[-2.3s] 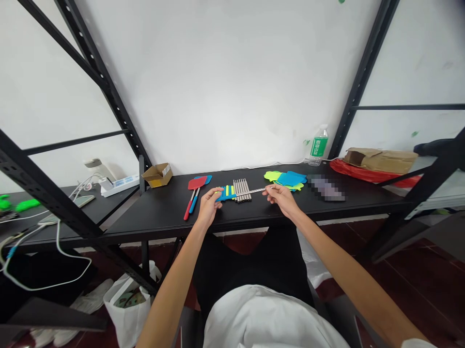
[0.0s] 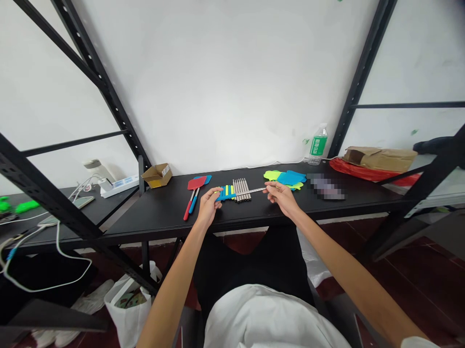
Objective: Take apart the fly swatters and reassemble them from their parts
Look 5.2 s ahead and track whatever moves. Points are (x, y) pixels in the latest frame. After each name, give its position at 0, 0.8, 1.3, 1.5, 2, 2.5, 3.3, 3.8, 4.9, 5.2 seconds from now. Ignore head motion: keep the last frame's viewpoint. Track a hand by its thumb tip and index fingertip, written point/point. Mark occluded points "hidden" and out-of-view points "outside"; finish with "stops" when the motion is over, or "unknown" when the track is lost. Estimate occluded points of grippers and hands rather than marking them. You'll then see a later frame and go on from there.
right hand: (267, 187)/(265, 185) (266, 187)/(267, 190) (267, 186)/(271, 198) (267, 186)/(273, 200) (266, 188)/(263, 187) (266, 187)/(267, 195) (265, 189)/(265, 191) stops

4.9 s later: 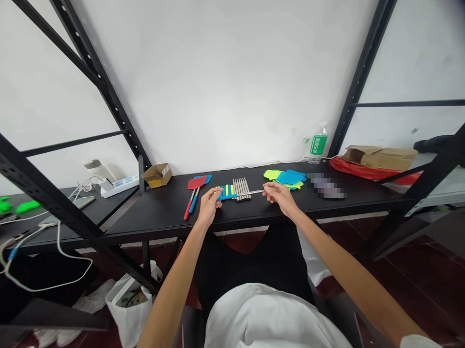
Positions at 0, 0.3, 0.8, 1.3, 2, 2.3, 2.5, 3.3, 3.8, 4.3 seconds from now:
right hand: (266, 187)/(264, 188) (265, 190)/(263, 189) (265, 187)/(267, 197) (263, 190)/(263, 191) (263, 191)/(262, 190) (263, 190)/(263, 192) (263, 189)/(265, 196) (262, 191)/(262, 193) (264, 190)/(267, 199) (265, 188)/(271, 203)

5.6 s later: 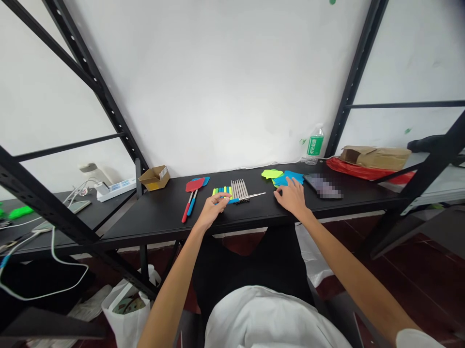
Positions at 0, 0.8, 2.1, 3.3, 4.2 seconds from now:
blue mesh swatter head: (286, 180) (275, 183) (282, 185) stops
right hand: (277, 191)/(278, 191) (275, 182)/(271, 176) (283, 178)/(283, 175) (273, 190)/(277, 193) (279, 187)/(284, 187)

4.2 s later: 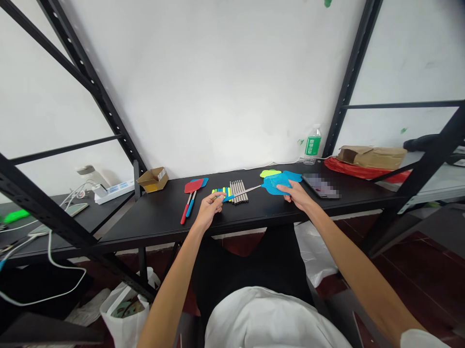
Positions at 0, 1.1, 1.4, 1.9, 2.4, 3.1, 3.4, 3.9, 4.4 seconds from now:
blue swatter handle grip: (225, 199) (225, 199) (225, 200) (224, 201) (222, 201) (216, 202) stops
blue mesh swatter head: (278, 184) (277, 184) (276, 185) (278, 187) (280, 185) (282, 193) (281, 190) stops
left hand: (225, 196)/(227, 196) (225, 196)/(227, 197) (225, 196)/(227, 196) (225, 196)/(226, 197) (222, 195)/(224, 196) (216, 193)/(217, 193) stops
right hand: (277, 187)/(282, 187) (278, 185)/(281, 187) (280, 181)/(279, 177) (285, 179)/(276, 178) (294, 187)/(277, 176) (294, 198)/(276, 180) (291, 194)/(274, 180) (288, 194)/(276, 188) (287, 193)/(276, 189)

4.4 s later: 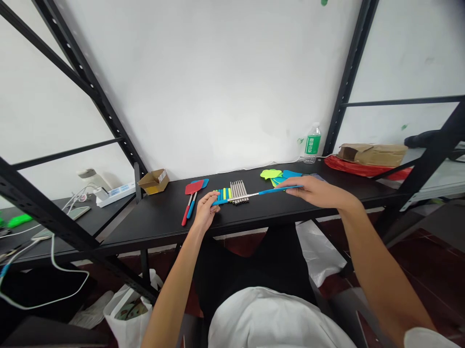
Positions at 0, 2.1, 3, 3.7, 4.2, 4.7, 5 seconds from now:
blue swatter handle grip: (219, 202) (215, 204) (194, 219) (186, 230) (204, 218) hidden hidden
metal swatter rod: (243, 197) (252, 196) (238, 207) (236, 221) (241, 207) (243, 207) (244, 208)
blue mesh swatter head: (280, 189) (309, 182) (312, 199) (316, 208) (310, 187) stops
left hand: (218, 196)/(219, 194) (229, 205)/(235, 200) (213, 220)/(218, 206) (207, 231)/(212, 222) (218, 219)/(228, 207) (226, 216)/(227, 211) (228, 216)/(227, 214)
right hand: (288, 192)/(276, 189) (333, 160)/(318, 142) (321, 197)/(298, 191) (324, 212)/(300, 183) (320, 189)/(310, 190) (320, 189)/(317, 196) (319, 190)/(313, 197)

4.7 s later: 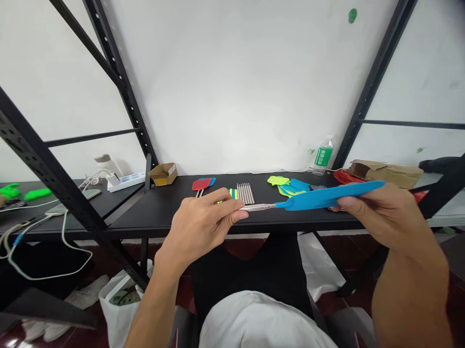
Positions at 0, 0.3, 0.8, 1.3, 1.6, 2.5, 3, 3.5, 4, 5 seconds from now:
metal swatter rod: (258, 207) (259, 208) (260, 208) (256, 204) (254, 205) (255, 205) (258, 210) (258, 212) (255, 209) (191, 191)
blue mesh swatter head: (329, 196) (330, 196) (321, 194) (322, 187) (321, 192) (312, 187) (324, 191) (322, 199) (313, 200) (197, 178)
left hand: (242, 213)/(241, 209) (243, 213)/(241, 212) (244, 215)/(242, 218) (242, 212)/(233, 226) (239, 212)/(230, 228) (242, 214)/(240, 211) (241, 217)/(239, 228) (243, 217)/(239, 231) (244, 216)/(238, 222) (191, 205)/(193, 195)
right hand: (337, 199)/(332, 205) (337, 200)/(329, 206) (342, 190)/(319, 180) (377, 202)/(325, 159) (375, 218)/(319, 172) (338, 193)/(333, 201) (348, 188)/(350, 169) (342, 183)/(339, 174) (328, 188)/(319, 182) (300, 190)/(293, 185)

